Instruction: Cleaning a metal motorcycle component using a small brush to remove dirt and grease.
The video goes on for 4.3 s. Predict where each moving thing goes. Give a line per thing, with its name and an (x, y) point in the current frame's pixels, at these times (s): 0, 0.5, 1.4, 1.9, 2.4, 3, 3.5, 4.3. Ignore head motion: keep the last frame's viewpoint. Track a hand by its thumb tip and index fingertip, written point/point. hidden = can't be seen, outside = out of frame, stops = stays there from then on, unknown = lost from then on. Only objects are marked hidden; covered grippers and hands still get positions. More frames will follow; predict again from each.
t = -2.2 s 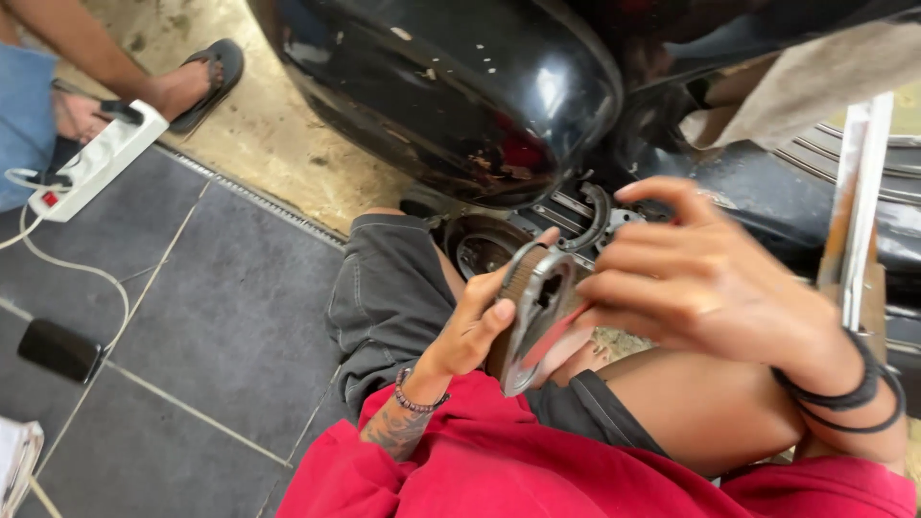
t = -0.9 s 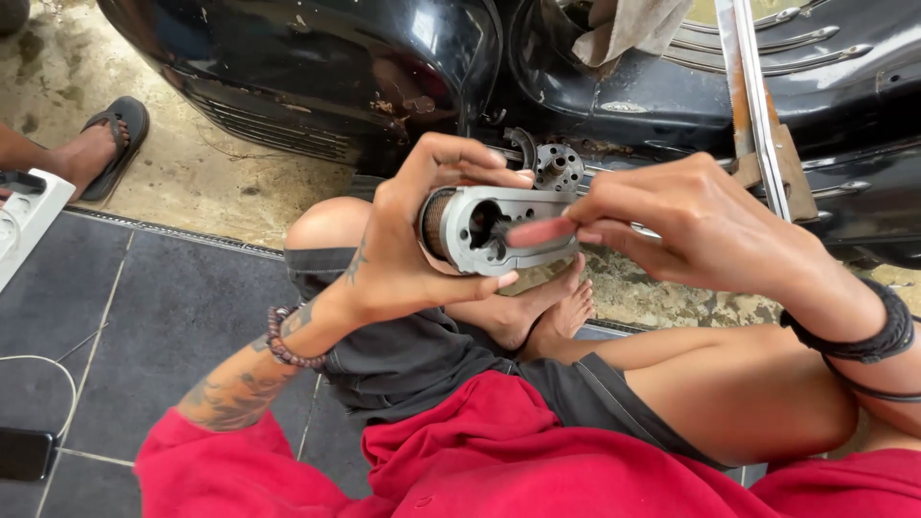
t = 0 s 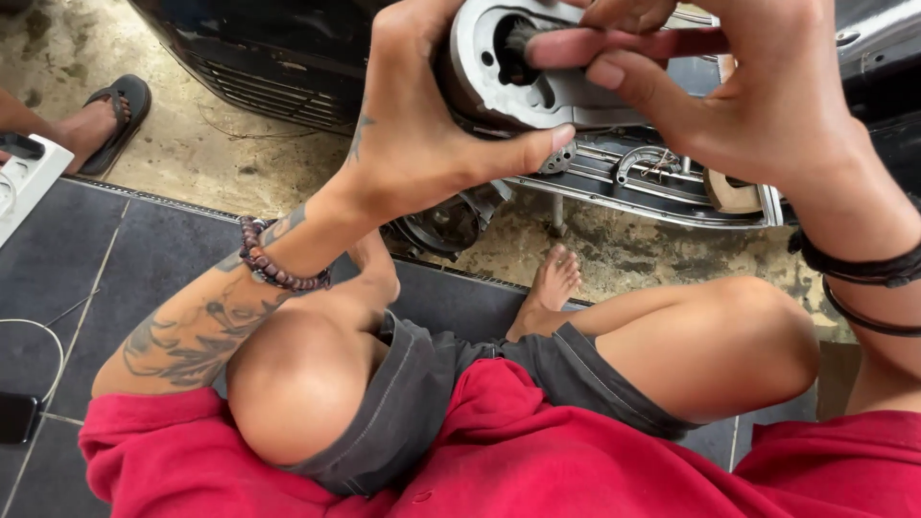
oval silver metal air filter: (564, 81) (568, 34) outside outside outside outside outside outside
red toothbrush: (626, 43) (638, 15) outside (745, 78) (681, 87) (623, 122) (636, 103) (620, 128)
left hand: (561, 136)/(525, 22) (561, 90)/outside outside outside outside outside outside (584, 17)/outside
right hand: (607, 62)/(612, 11) (627, 34)/(622, 1) (728, 8)/outside (736, 95)/(754, 64) (691, 107)/(693, 72) (637, 124)/(612, 127) (646, 119)/(615, 123) (629, 129)/(626, 125)

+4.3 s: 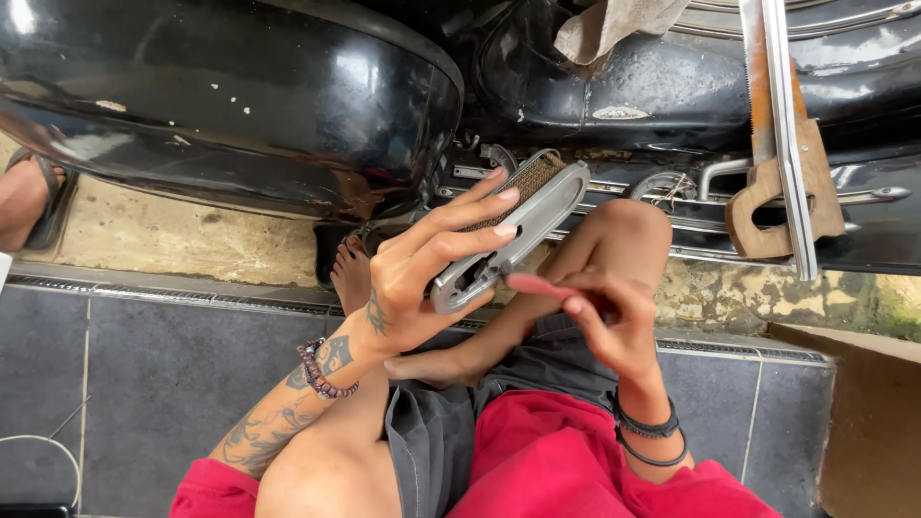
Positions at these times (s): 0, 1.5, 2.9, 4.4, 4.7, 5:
oval silver metal air filter: (514, 236) (485, 225) (403, 271) (511, 234) (457, 266) (552, 214)
red toothbrush: (564, 294) (648, 143) (594, 174) (585, 195) (610, 162) (597, 200)
left hand: (505, 279)/(511, 237) (498, 266)/(467, 176) (435, 311)/(350, 247) (447, 283)/(402, 245) (489, 301)/(407, 254) (356, 280)/(346, 268)
right hand: (573, 296)/(569, 289) (707, 118)/(730, 74) (708, 143)/(642, 138) (697, 178)/(626, 176) (702, 175)/(637, 162) (718, 187)/(655, 166)

